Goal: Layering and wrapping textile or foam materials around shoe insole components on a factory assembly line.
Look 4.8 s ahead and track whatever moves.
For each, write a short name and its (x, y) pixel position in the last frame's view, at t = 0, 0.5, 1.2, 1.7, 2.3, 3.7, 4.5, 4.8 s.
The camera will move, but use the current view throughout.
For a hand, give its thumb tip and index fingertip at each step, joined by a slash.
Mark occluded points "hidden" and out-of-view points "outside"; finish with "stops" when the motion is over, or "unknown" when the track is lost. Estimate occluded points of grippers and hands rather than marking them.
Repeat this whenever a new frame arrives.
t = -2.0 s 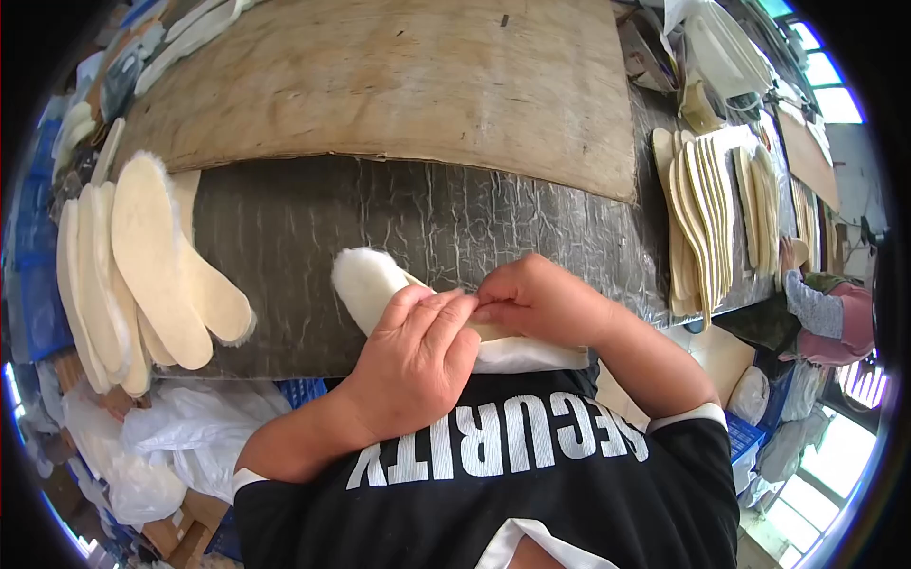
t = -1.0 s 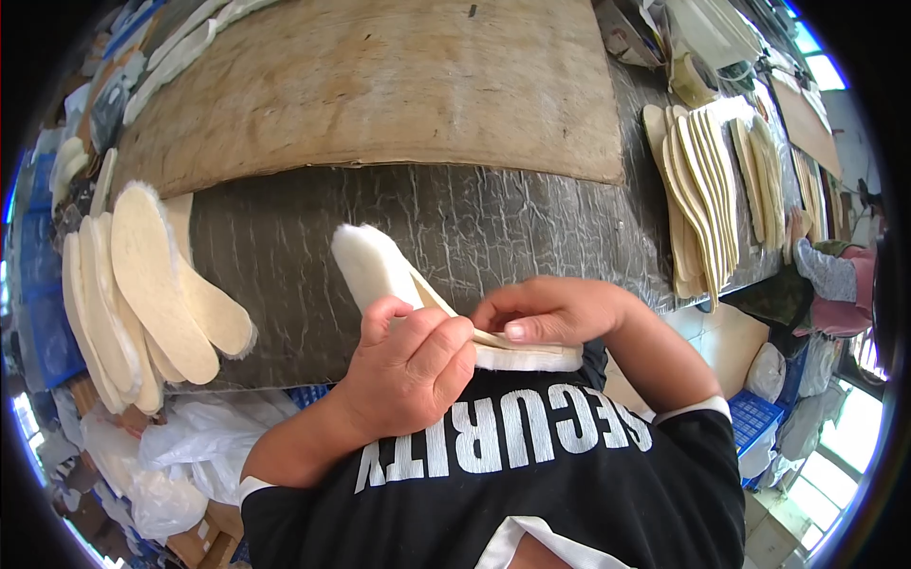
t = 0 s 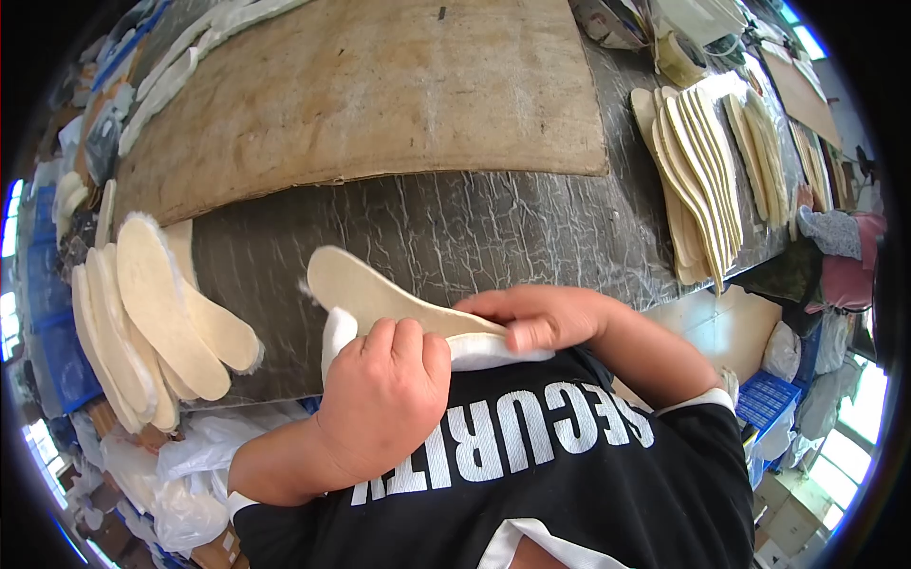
cream foam insole: (420, 313) (440, 324) (452, 309) (470, 267) (424, 273) (422, 254) (431, 260) (434, 263)
white fleece insole liner: (455, 351) (449, 360) (459, 341) (440, 305) (373, 291) (377, 283) stops
left hand: (416, 364)/(413, 364) (419, 349)/(418, 332) (437, 372)/(431, 313) (394, 318)/(406, 294) (344, 295)/(340, 267) (360, 263)/(364, 265) (361, 261)/(368, 263) (364, 269)/(369, 273)
right hand: (483, 351)/(451, 329) (496, 385)/(445, 338) (506, 337)/(499, 313) (514, 322)/(494, 276) (419, 329)/(381, 229) (430, 298)/(387, 227) (439, 300)/(391, 232) (442, 304)/(393, 237)

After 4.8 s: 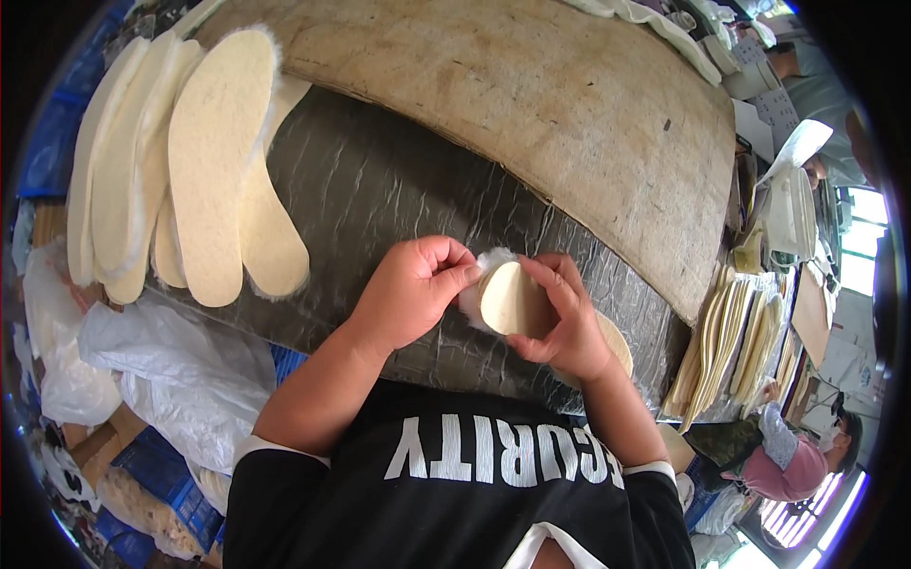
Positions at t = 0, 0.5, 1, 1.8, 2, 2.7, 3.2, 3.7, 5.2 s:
cream foam insole: (532, 306) (510, 327) (506, 348) (513, 335) (509, 322) (510, 309) (532, 319) (564, 331) (144, 114)
white fleece insole liner: (475, 292) (484, 293) (490, 319) (515, 297) (518, 303) (529, 326) (536, 342) (546, 343) hidden
white fleece insole liner: hidden hidden hidden hidden hidden (678, 42) (678, 42) (678, 42) (637, 30)
left hand: (473, 271)/(472, 277) (464, 342)/(468, 292) (440, 344)/(445, 292) (467, 372)/(518, 288) (469, 355)/(522, 271) (482, 329)/(522, 257) (494, 331)/(510, 300) (512, 321)/(536, 316) outside
right hand: (509, 340)/(517, 262) (486, 360)/(504, 289) (520, 355)/(522, 322) (494, 381)/(528, 288) (493, 369)/(532, 271) (515, 344)/(541, 281) (571, 370)/(572, 352) (546, 336)/(553, 334) (692, 85)/(690, 80)

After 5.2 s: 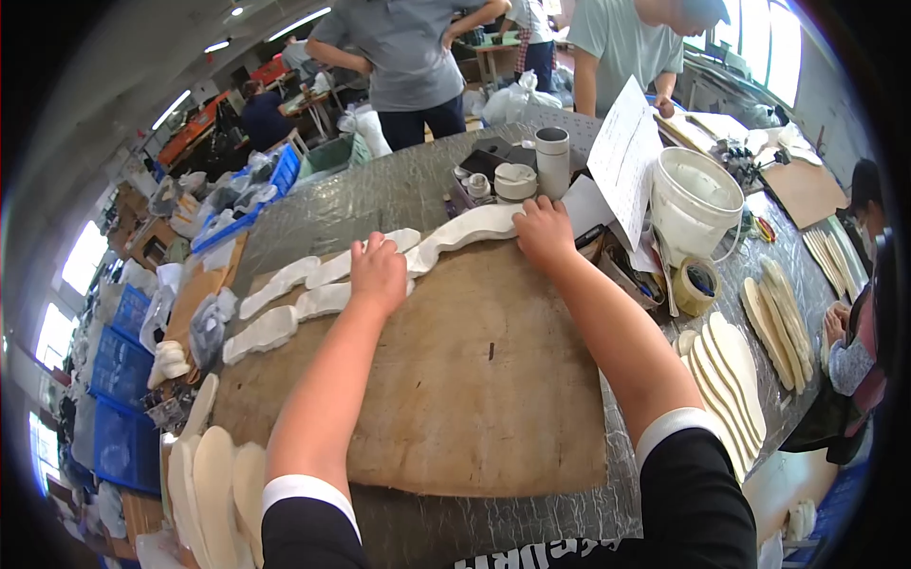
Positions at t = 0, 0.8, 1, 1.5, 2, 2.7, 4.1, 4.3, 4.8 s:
white fleece insole liner: (463, 230) (538, 406) (556, 520) (534, 531) (566, 532) stops
cream foam insole: hidden hidden hidden hidden hidden (730, 368) (640, 498) (550, 552) (542, 538)
left hand: (394, 271)/(396, 267) (393, 411)/(395, 408) (416, 525)/(424, 529) (423, 556)/(436, 550) (486, 544)/(491, 536) (698, 472)/(710, 435) (594, 529)/(668, 426) outside/(519, 539) outside/(539, 528)
right hand: (524, 233)/(521, 228) (658, 391)/(660, 383) (640, 511)/(649, 515) (624, 521)/(630, 519) (734, 457)/(747, 450) (739, 429)/(742, 411) (618, 568)/(648, 539) (620, 539)/(648, 510) (595, 544)/(613, 516)

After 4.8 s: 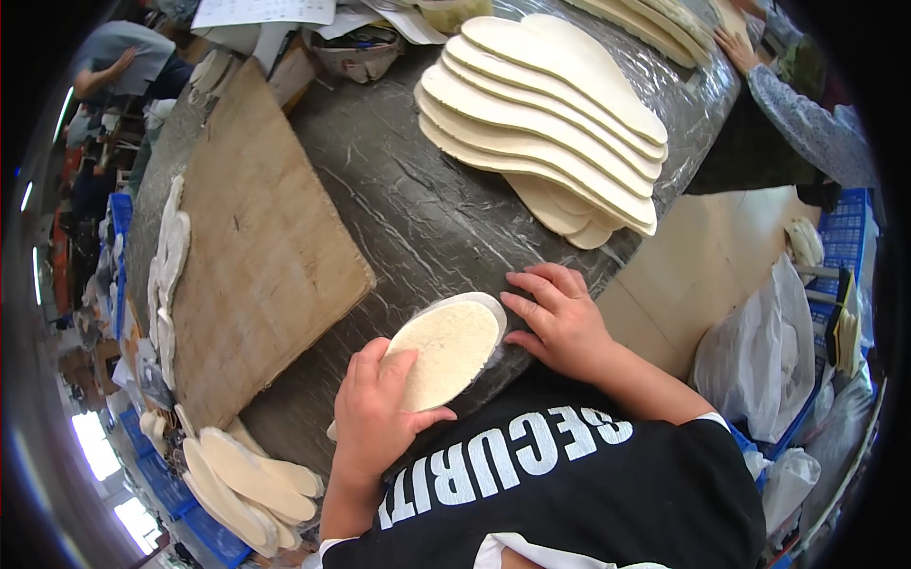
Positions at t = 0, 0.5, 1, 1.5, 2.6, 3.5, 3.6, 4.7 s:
white fleece insole liner: (487, 306) (463, 341) (456, 338) (495, 348) (491, 353) (493, 353) (493, 353) (425, 345)
cream foam insole: (424, 364) (397, 353) (380, 358) (428, 358) (426, 359) (431, 356) (431, 356) (452, 370)
left hand: (452, 419)/(409, 356) (432, 404)/(380, 347) (423, 400)/(358, 355) (451, 417)/(403, 354) (448, 416)/(403, 353) (452, 412)/(414, 350) (453, 412)/(414, 349) (419, 391)/(407, 379)
right hand: (514, 339)/(506, 298) (510, 379)/(487, 371) (517, 355)/(499, 333) (521, 348)/(493, 315) (517, 350)/(488, 320) (519, 352)/(490, 318) (518, 352)/(491, 317) (517, 392)/(455, 329)

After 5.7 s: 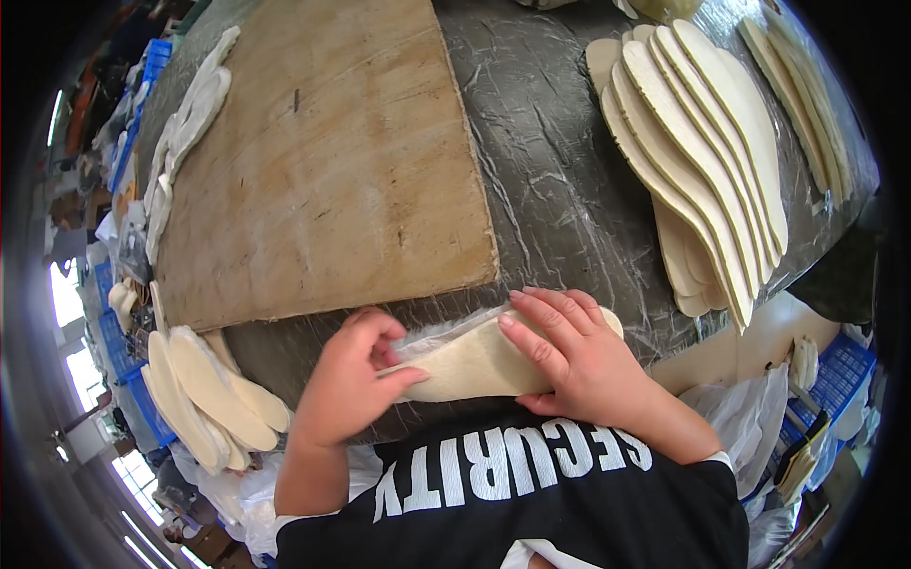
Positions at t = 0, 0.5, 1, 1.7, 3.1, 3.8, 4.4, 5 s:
white fleece insole liner: (448, 331) (441, 318) (445, 315) (412, 311) (406, 320) (407, 315) (407, 317) (419, 335)
cream foam insole: (491, 360) (480, 351) (483, 348) (481, 338) (475, 336) (476, 332) (476, 335) (480, 342)
left hand: (416, 379)/(402, 346) (390, 356)/(385, 351) (389, 357)/(381, 347) (395, 337)/(388, 320) (399, 336)/(409, 336) (397, 338)/(409, 340) (396, 345)/(404, 346) (406, 380)/(386, 371)
right hand: (530, 401)/(494, 322) (533, 387)/(515, 300) (527, 390)/(520, 299) (463, 401)/(428, 324) (473, 362)/(419, 307) (475, 362)/(425, 307) (472, 360)/(420, 309) (453, 351)/(440, 306)

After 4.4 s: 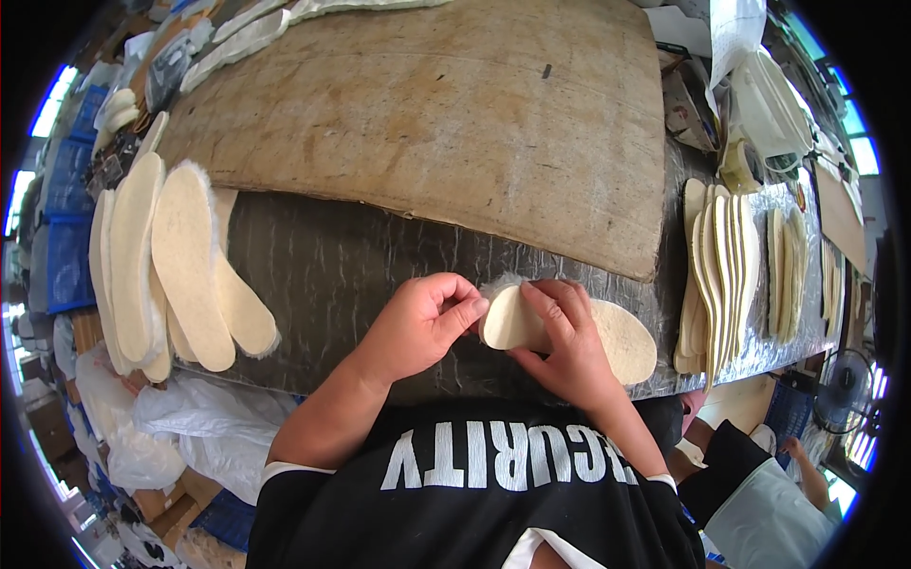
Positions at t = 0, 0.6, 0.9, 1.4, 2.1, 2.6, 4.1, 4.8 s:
white fleece insole liner: (497, 289) (496, 310) (486, 311) (474, 324) (435, 377) (435, 392) (435, 372) (491, 376)
cream foam insole: (558, 327) (549, 335) (547, 338) (535, 349) (516, 373) (512, 378) (512, 373) (493, 352)
left hand: (482, 308)/(480, 313) (452, 348)/(446, 330) (453, 349)/(447, 308) (454, 348)/(449, 332) (432, 375)/(433, 380) (427, 387)/(421, 390) (425, 403)/(421, 373) (403, 365)/(390, 351)
right hand: (518, 351)/(523, 286) (521, 335)/(532, 293) (512, 335)/(520, 318) (493, 353)/(502, 329) (454, 403)/(456, 386) (456, 414)/(460, 400) (463, 389)/(465, 362) (478, 362)/(431, 316)

